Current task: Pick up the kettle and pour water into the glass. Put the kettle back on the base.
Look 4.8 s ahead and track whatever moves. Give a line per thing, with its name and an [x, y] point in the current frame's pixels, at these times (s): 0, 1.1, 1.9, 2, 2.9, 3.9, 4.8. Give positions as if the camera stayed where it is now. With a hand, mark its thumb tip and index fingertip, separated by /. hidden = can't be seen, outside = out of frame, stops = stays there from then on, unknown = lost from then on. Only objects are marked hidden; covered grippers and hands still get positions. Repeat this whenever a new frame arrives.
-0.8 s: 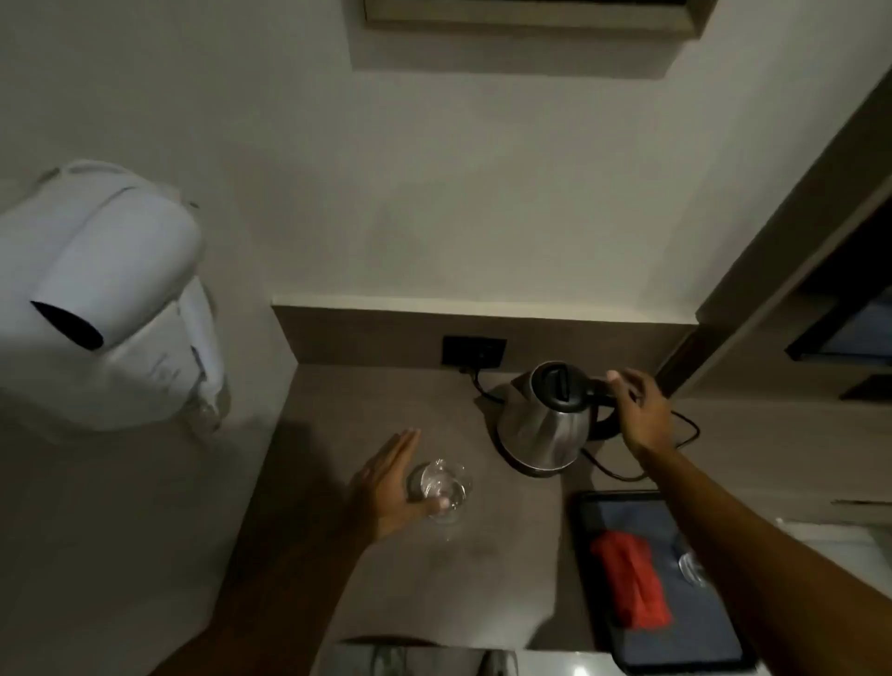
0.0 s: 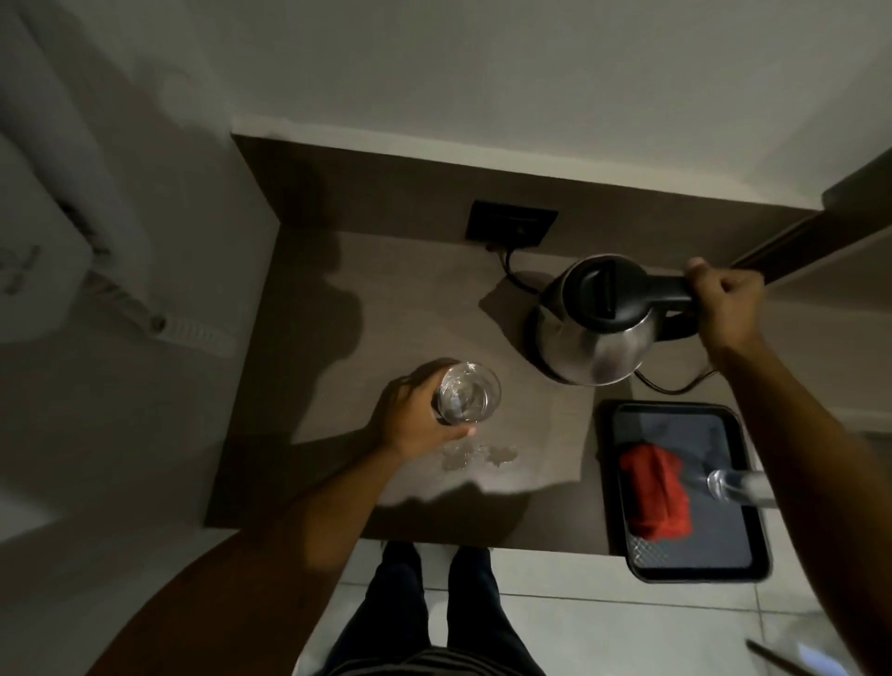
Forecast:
stainless steel electric kettle: [602, 321] [584, 372] [595, 365] [595, 362] [581, 370] [602, 316] [607, 322]
right hand: [694, 255]/[686, 297] [569, 304]/[610, 333] [568, 295]/[626, 321] [565, 291]/[625, 320] [577, 301]/[618, 339] [706, 295]/[691, 312] [712, 298]/[694, 313]

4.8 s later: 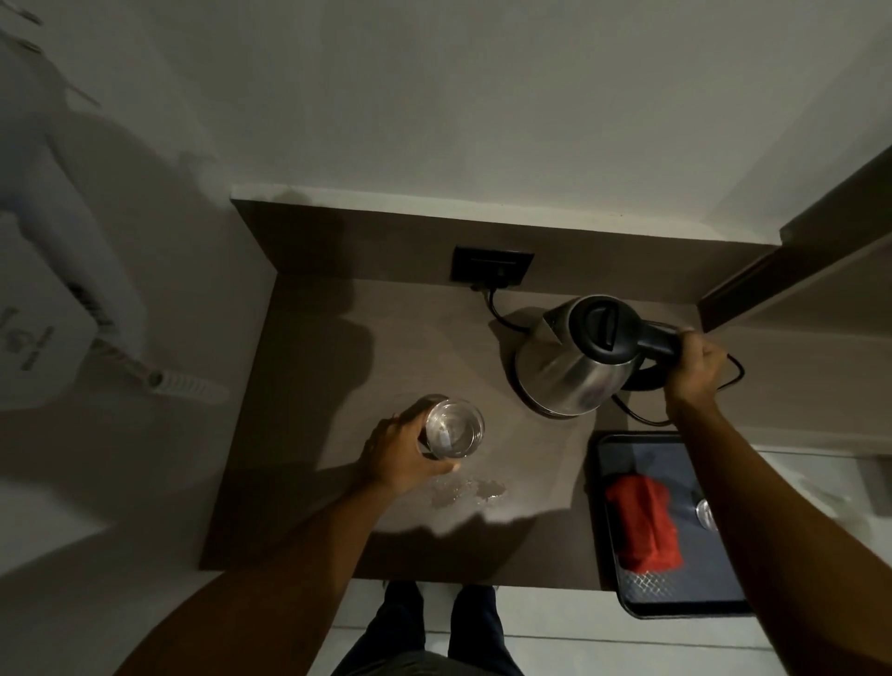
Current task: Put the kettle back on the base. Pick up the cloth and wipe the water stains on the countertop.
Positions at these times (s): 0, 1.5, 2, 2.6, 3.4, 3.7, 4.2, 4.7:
red cloth: [644, 523] [426, 488] [459, 482] [452, 498] [400, 501] [379, 470] [516, 470] [399, 539]
left hand: [462, 465]/[437, 405] [349, 486]/[352, 446] [339, 486]/[348, 448] stops
right hand: [680, 331]/[663, 346] [412, 505]/[426, 476] [441, 493]/[453, 467] [432, 521]/[463, 492] [386, 550]/[411, 497] [360, 495]/[389, 458] [507, 490]/[530, 455] [407, 569]/[402, 518]

